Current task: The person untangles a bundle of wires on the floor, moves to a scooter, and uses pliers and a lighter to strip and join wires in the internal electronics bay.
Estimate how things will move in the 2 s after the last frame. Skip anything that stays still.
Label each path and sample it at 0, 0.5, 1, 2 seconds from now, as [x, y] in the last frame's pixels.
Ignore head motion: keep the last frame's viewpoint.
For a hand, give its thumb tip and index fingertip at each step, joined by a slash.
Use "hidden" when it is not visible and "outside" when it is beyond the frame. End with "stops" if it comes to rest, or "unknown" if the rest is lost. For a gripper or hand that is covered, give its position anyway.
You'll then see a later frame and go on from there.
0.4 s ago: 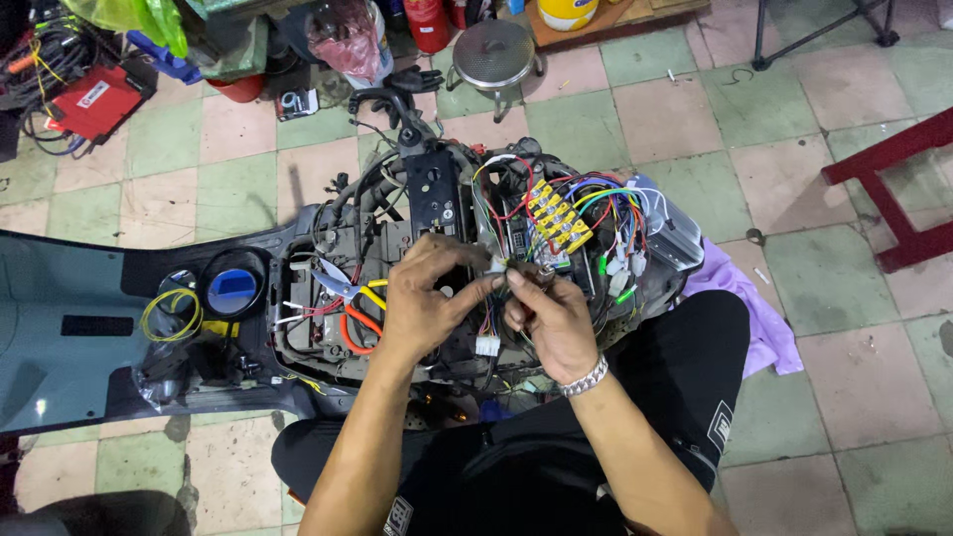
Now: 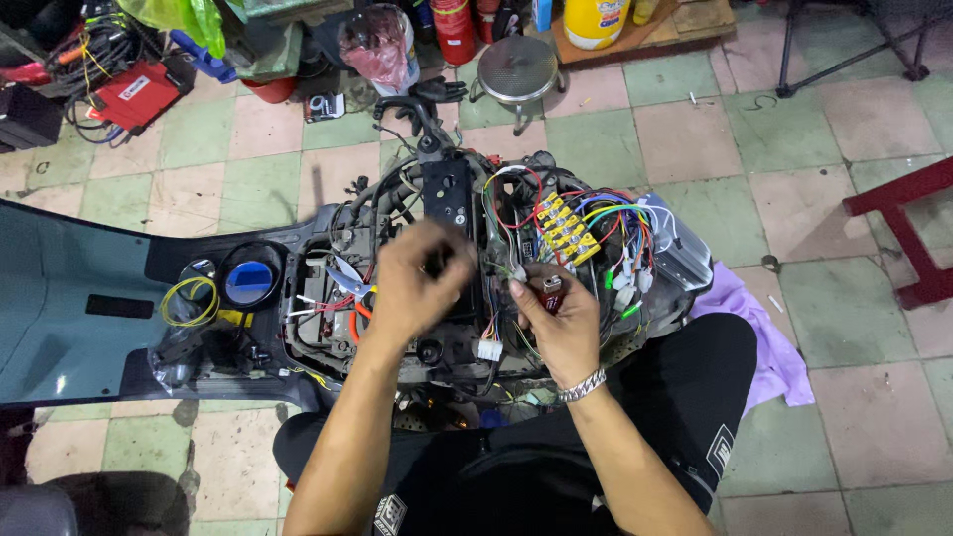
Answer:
left hand: [469, 255]/[461, 248] [482, 235]/[501, 213] [482, 237]/[499, 205] [494, 231]/[497, 215]
right hand: [512, 287]/[519, 276] [526, 282]/[540, 276] stops

